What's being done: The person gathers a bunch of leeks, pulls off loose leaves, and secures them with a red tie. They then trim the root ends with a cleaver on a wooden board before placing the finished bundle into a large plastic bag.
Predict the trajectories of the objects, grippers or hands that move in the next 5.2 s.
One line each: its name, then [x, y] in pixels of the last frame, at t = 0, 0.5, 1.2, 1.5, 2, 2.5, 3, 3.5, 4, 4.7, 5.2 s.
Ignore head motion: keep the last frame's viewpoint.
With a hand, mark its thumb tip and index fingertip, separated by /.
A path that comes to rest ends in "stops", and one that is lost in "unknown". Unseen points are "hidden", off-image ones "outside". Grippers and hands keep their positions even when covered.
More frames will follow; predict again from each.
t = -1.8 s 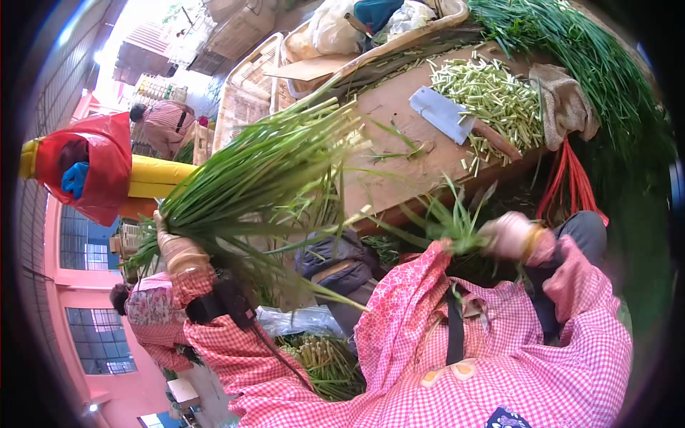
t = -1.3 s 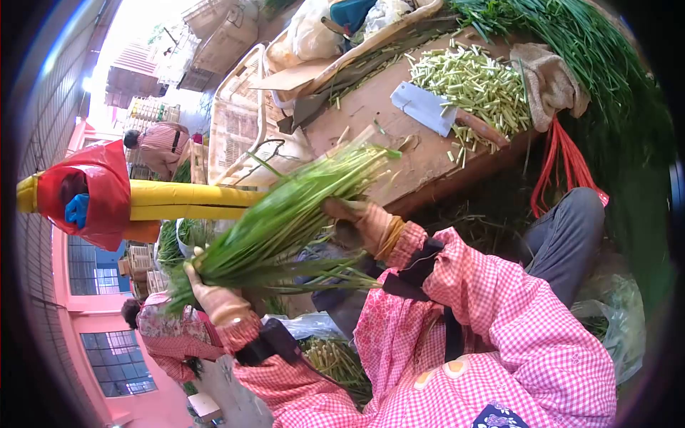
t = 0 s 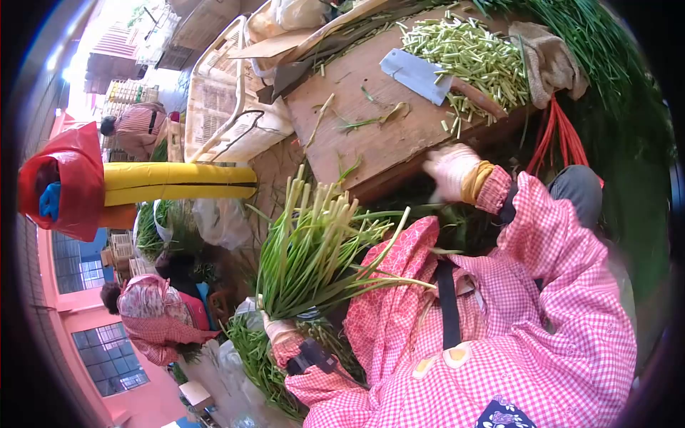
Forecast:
bunch of green leeks: [302, 255] [305, 254] [298, 243] [305, 249] [291, 240] [294, 246] [285, 264] [296, 280] [294, 288] [284, 275] [294, 284]
left hand: [256, 301]/[269, 288] [259, 297]/[269, 285] [271, 288]/[281, 278] [274, 291]/[283, 281] [261, 285]/[275, 275] [222, 285]/[233, 269] [207, 288]/[211, 273] [204, 275]/[209, 270] [184, 291]/[190, 296] [186, 287]/[189, 284] [213, 281]/[216, 273]
right hand: [439, 202]/[435, 170] [400, 162]/[392, 167] [339, 276]/[328, 255] [445, 189]/[445, 190] [322, 264]/[304, 243] [391, 203]/[381, 182] [332, 261]/[319, 242] [372, 262]/[363, 253] [343, 254]/[312, 213] [365, 234]/[341, 210] [366, 253]/[355, 255]

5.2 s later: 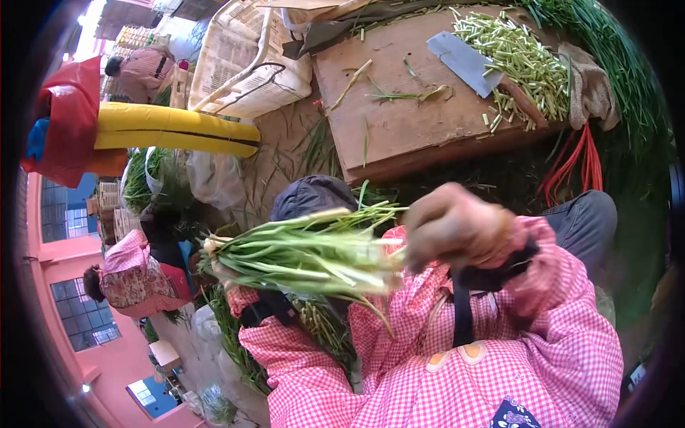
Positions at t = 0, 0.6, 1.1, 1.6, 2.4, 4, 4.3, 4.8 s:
bunch of green leeks: [294, 257] [293, 227] [292, 239] [290, 245] [290, 245] [292, 259] [287, 262] [243, 283]
left hand: [203, 243]/[208, 235] [204, 259]/[208, 252] [207, 261]/[211, 258] [194, 266]/[202, 267] [181, 264]/[188, 268] [186, 270]/[192, 274] [181, 273]/[183, 274] [174, 292]/[181, 287]
right hand: [414, 237]/[398, 238] [387, 203]/[381, 185] [388, 206]/[363, 196] [359, 238]/[341, 217] [397, 206]/[382, 194] [363, 213]/[338, 207] [437, 266]/[429, 256] [256, 273]/[238, 265]

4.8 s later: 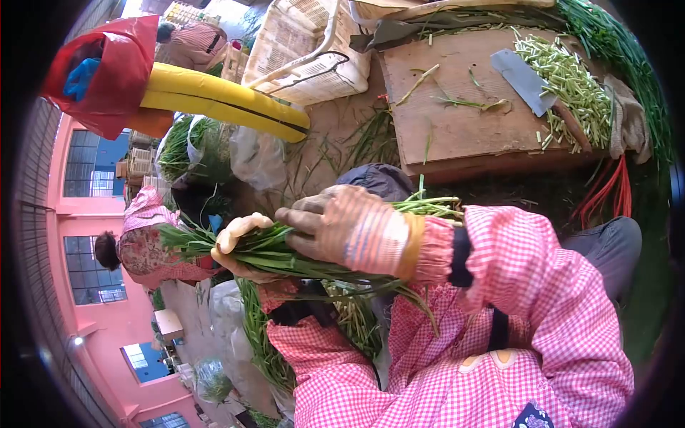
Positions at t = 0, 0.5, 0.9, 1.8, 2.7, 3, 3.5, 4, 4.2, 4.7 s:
bunch of green leeks: [300, 255] [305, 251] [311, 248] [345, 224] [351, 222] [356, 221] [353, 218] [351, 219] [356, 221] [364, 222]
left hand: [216, 254]/[225, 250] [224, 254]/[233, 247] [227, 250]/[236, 242] [232, 230]/[231, 224] [267, 254]/[274, 249] [273, 251]/[283, 247] [271, 250]/[287, 243] [270, 248]/[282, 241] [270, 245]/[280, 242] [280, 236]/[291, 237]
right hand: [320, 245]/[301, 233] [326, 239]/[315, 222] [285, 207]/[286, 202] [423, 184]/[416, 172] [476, 178]/[470, 173] [475, 194]/[477, 168] [476, 198]/[468, 160] [476, 148]/[473, 154] [476, 157]/[478, 161] [471, 152]/[469, 155]

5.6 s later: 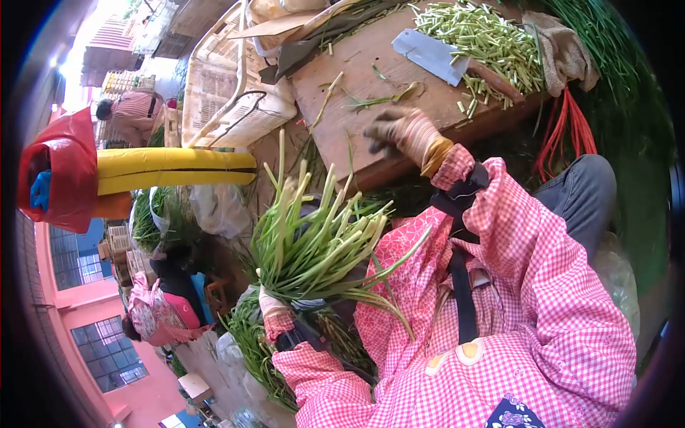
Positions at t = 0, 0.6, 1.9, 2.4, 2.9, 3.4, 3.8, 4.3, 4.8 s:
bunch of green leeks: [305, 244] [312, 249] [291, 298] [275, 328] [271, 338] [275, 335] [270, 340] [264, 355] [272, 353]
left hand: [257, 270]/[275, 264] [251, 269]/[265, 263] [173, 301]/[174, 298] [153, 357]/[163, 360] [147, 387]/[150, 387] [129, 372]/[137, 366] [115, 379]/[134, 380] [125, 401]/[138, 408] [123, 402]/[132, 410]
right hand: [365, 133]/[363, 131] [354, 176]/[337, 153] [414, 207]/[402, 203] [370, 233]/[356, 235] [365, 233]/[334, 196] [409, 263]/[406, 256] [431, 202]/[420, 182] [385, 245]/[369, 237] [375, 285]/[353, 261]

